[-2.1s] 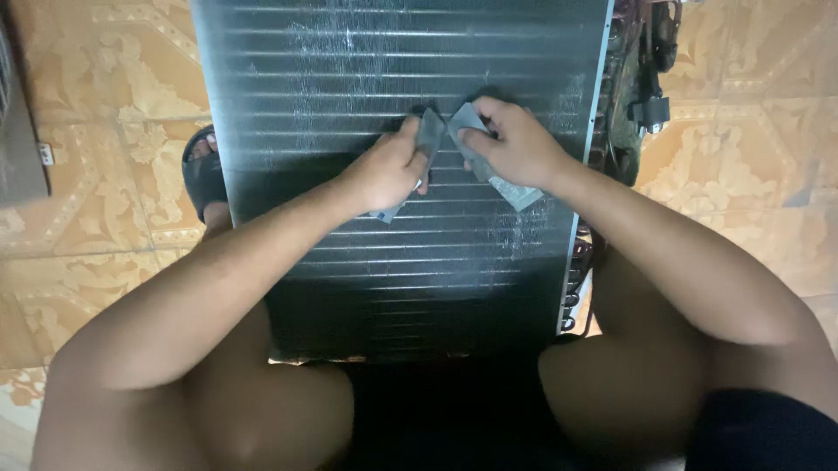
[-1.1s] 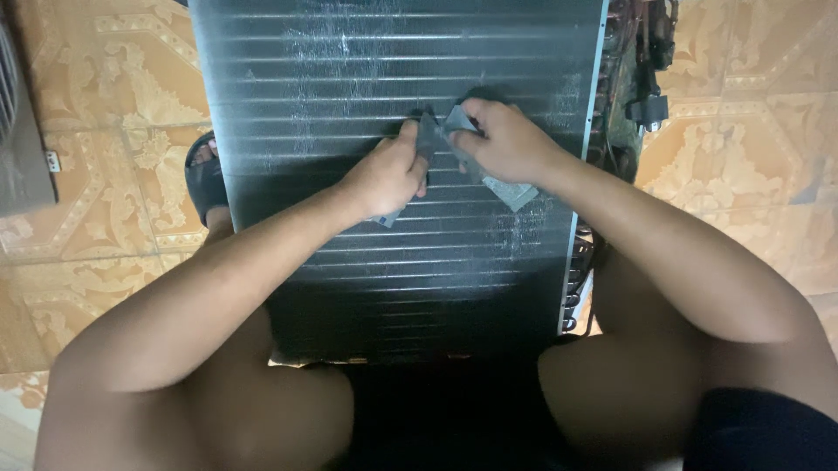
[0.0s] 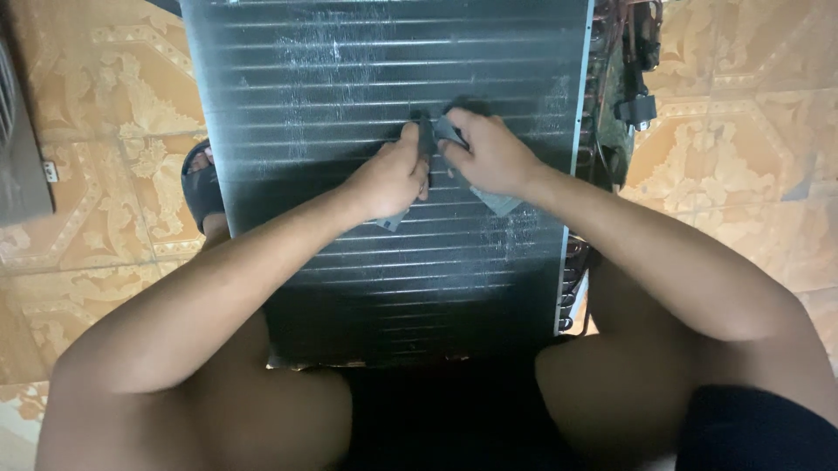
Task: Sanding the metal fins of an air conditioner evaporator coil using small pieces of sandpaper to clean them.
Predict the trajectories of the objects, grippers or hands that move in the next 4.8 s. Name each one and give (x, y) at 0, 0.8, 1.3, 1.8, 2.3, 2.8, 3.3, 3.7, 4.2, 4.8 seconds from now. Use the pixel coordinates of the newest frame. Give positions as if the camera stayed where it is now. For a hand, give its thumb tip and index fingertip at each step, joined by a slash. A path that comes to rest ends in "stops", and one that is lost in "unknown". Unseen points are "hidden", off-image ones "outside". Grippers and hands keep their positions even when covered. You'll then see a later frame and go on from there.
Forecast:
narrow gray sandpaper piece with blue mark: (411, 171) (405, 171) (408, 169) (396, 162) (405, 173) (406, 171) (409, 159) (401, 164) (403, 164) (409, 167)
folded gray sandpaper piece with printed back: (475, 165) (480, 159) (478, 159) (491, 150) (482, 163) (481, 160) (490, 150) (489, 152) (481, 154) (475, 147)
left hand: (422, 160)/(424, 149) (415, 157)/(416, 141) (418, 157)/(419, 142) (407, 148)/(411, 144) (415, 165)/(417, 147) (415, 163)/(421, 149) (416, 150)/(430, 129) (411, 151)/(423, 138) (412, 149)/(421, 143) (416, 154)/(428, 141)
right hand: (444, 144)/(448, 146) (451, 135)/(449, 135) (448, 135)/(445, 134) (458, 126)/(456, 127) (449, 140)/(455, 141) (450, 139)/(454, 140) (459, 131)/(452, 126) (458, 136)/(453, 132) (448, 135)/(449, 131) (445, 129)/(446, 120)

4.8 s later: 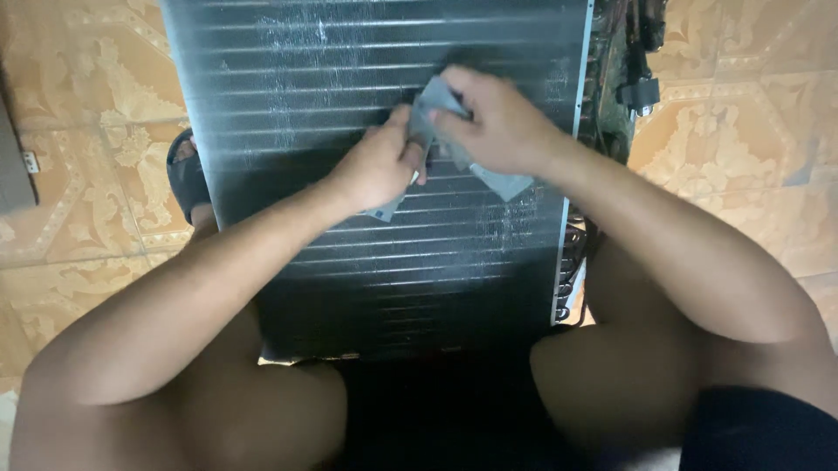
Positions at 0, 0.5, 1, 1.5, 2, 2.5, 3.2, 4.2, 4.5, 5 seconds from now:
left hand: (410, 146)/(423, 132) (401, 143)/(411, 136) (406, 146)/(414, 137) (406, 150)/(414, 137) (410, 148)/(413, 143) (412, 150)/(417, 141) (408, 145)/(418, 138) (400, 139)/(408, 112) (404, 144)/(414, 133) (408, 141)/(415, 132)
right hand: (439, 119)/(440, 110) (449, 126)/(446, 125) (443, 126)/(445, 127) (444, 132)/(441, 130) (441, 135)/(442, 133) (441, 131)/(441, 129) (451, 127)/(448, 126) (451, 126)/(447, 123) stops

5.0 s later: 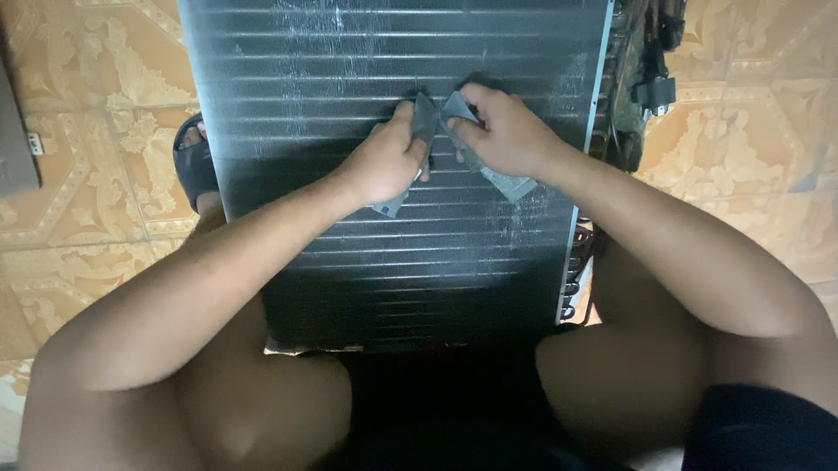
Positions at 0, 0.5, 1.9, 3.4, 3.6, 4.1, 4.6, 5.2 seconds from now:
narrow gray sandpaper piece with blue mark: (410, 153) (411, 153) (406, 145) (411, 147) (380, 100) (381, 141) (384, 146) (385, 148)
folded gray sandpaper piece with printed back: (486, 147) (487, 146) (483, 139) (487, 138) (496, 121) (484, 140) (469, 138) (470, 139)
left hand: (419, 136)/(427, 127) (416, 137)/(425, 124) (414, 127)/(422, 122) (422, 135)/(433, 115) (389, 86)/(394, 63) (388, 125)/(396, 112) (393, 130)/(397, 123) (393, 135)/(397, 118)
right hand: (454, 124)/(453, 121) (456, 126)/(457, 125) (452, 118)/(456, 117) (453, 118)/(454, 117) (464, 95)/(466, 94) (455, 120)/(451, 119) (439, 118)/(448, 118) (437, 118)/(437, 113)

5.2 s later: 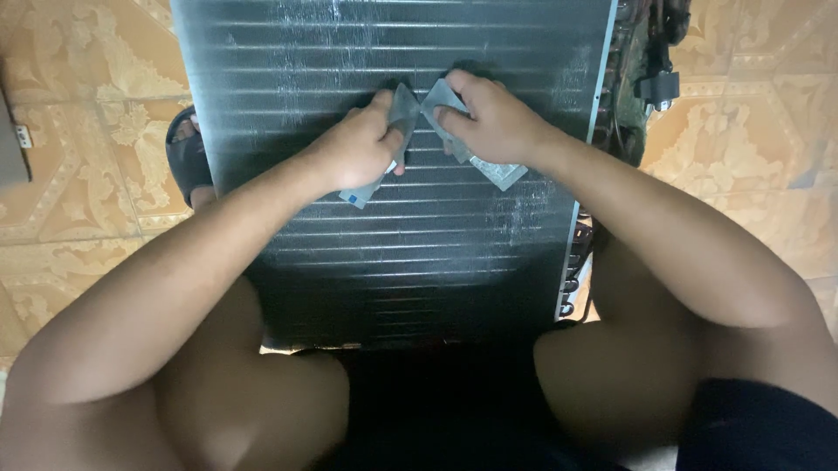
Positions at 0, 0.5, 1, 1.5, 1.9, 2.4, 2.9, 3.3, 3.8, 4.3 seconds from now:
narrow gray sandpaper piece with blue mark: (385, 144) (385, 145) (385, 146) (385, 146) (381, 112) (364, 122) (380, 131) (381, 133) (381, 135) (390, 140)
folded gray sandpaper piece with printed back: (471, 135) (471, 134) (469, 138) (469, 138) (464, 111) (467, 116) (474, 114) (470, 118) stops
left hand: (393, 130)/(398, 113) (389, 133)/(397, 119) (394, 130)/(403, 121) (395, 126)/(405, 123) (390, 96)/(403, 78) (370, 100)/(382, 86) (389, 114)/(395, 105) (392, 119)/(398, 107) (393, 121)/(398, 117) (396, 125)/(406, 110)
right hand: (438, 113)/(439, 109) (440, 116)/(442, 113) (437, 117)/(447, 116) (438, 114)/(445, 114) (433, 91)/(435, 79) (438, 86)/(439, 85) (443, 85)/(456, 97) (436, 90)/(457, 102) (437, 91)/(451, 102) (435, 90)/(446, 99)

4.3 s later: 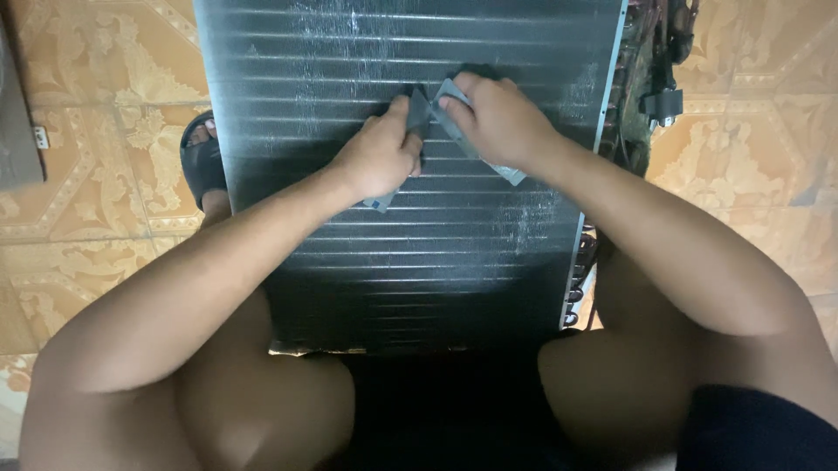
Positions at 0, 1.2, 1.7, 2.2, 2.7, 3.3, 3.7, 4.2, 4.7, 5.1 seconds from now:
narrow gray sandpaper piece with blue mark: (402, 149) (393, 127) (398, 126) (361, 78) (357, 104) (394, 104) (424, 98) (442, 93) stops
folded gray sandpaper piece with printed back: (478, 132) (478, 113) (475, 112) (514, 72) (542, 72) (545, 88) (543, 88) (536, 87) (531, 88) (527, 86)
left hand: (409, 135)/(418, 120) (401, 109)/(413, 94) (407, 107)/(418, 95) (368, 52)/(376, 19) (363, 80)/(376, 63) (410, 86)/(419, 67) (441, 83)/(443, 66) (452, 77)/(464, 70) (452, 82)/(464, 69) (455, 75)/(459, 72)
right hand: (447, 102)/(457, 110) (450, 89)/(456, 93) (445, 87)/(448, 87) (493, 36)/(500, 13) (525, 38)/(529, 18) (523, 62)/(530, 67) (519, 66)/(526, 78) (513, 67)/(520, 78) (507, 65)/(520, 71) (505, 62)/(515, 60)

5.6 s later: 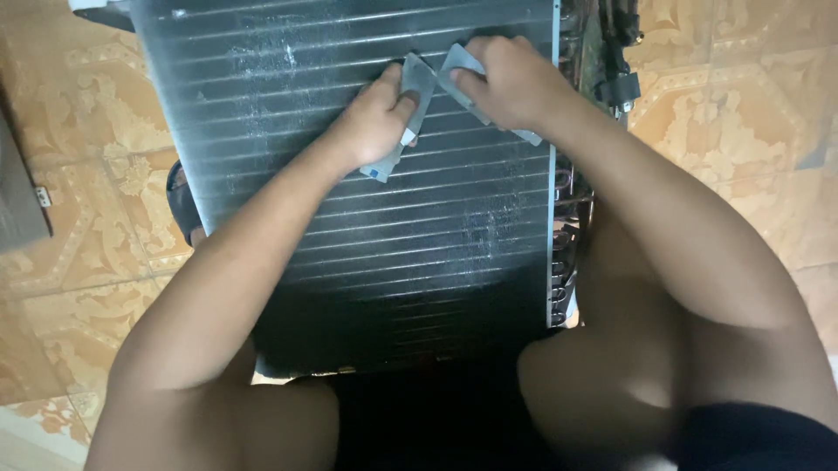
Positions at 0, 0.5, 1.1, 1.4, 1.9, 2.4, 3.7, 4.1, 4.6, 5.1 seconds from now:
narrow gray sandpaper piece with blue mark: (402, 116) (406, 117) (373, 86) (390, 115) (405, 119) (402, 116) (391, 82) (334, 127) (298, 180) (292, 196)
folded gray sandpaper piece with printed back: (487, 94) (485, 93) (504, 76) (485, 90) (485, 89) (483, 90) (481, 62) (498, 91) (447, 163) (419, 180)
left hand: (407, 99)/(412, 92) (412, 93)/(419, 93) (375, 63)/(383, 36) (393, 99)/(408, 81) (411, 97)/(417, 92) (408, 95)/(409, 92) (400, 55)/(404, 41) (349, 117)/(348, 105) (305, 176)/(314, 160) (311, 184)/(320, 173)
right hand: (462, 76)/(472, 77) (458, 69)/(465, 68) (481, 51)/(492, 49) (462, 72)/(475, 74) (462, 72)/(473, 70) (458, 71)/(468, 71) (465, 39)/(478, 31) (476, 63)/(480, 63) (418, 174)/(418, 143) (386, 176)/(401, 167)

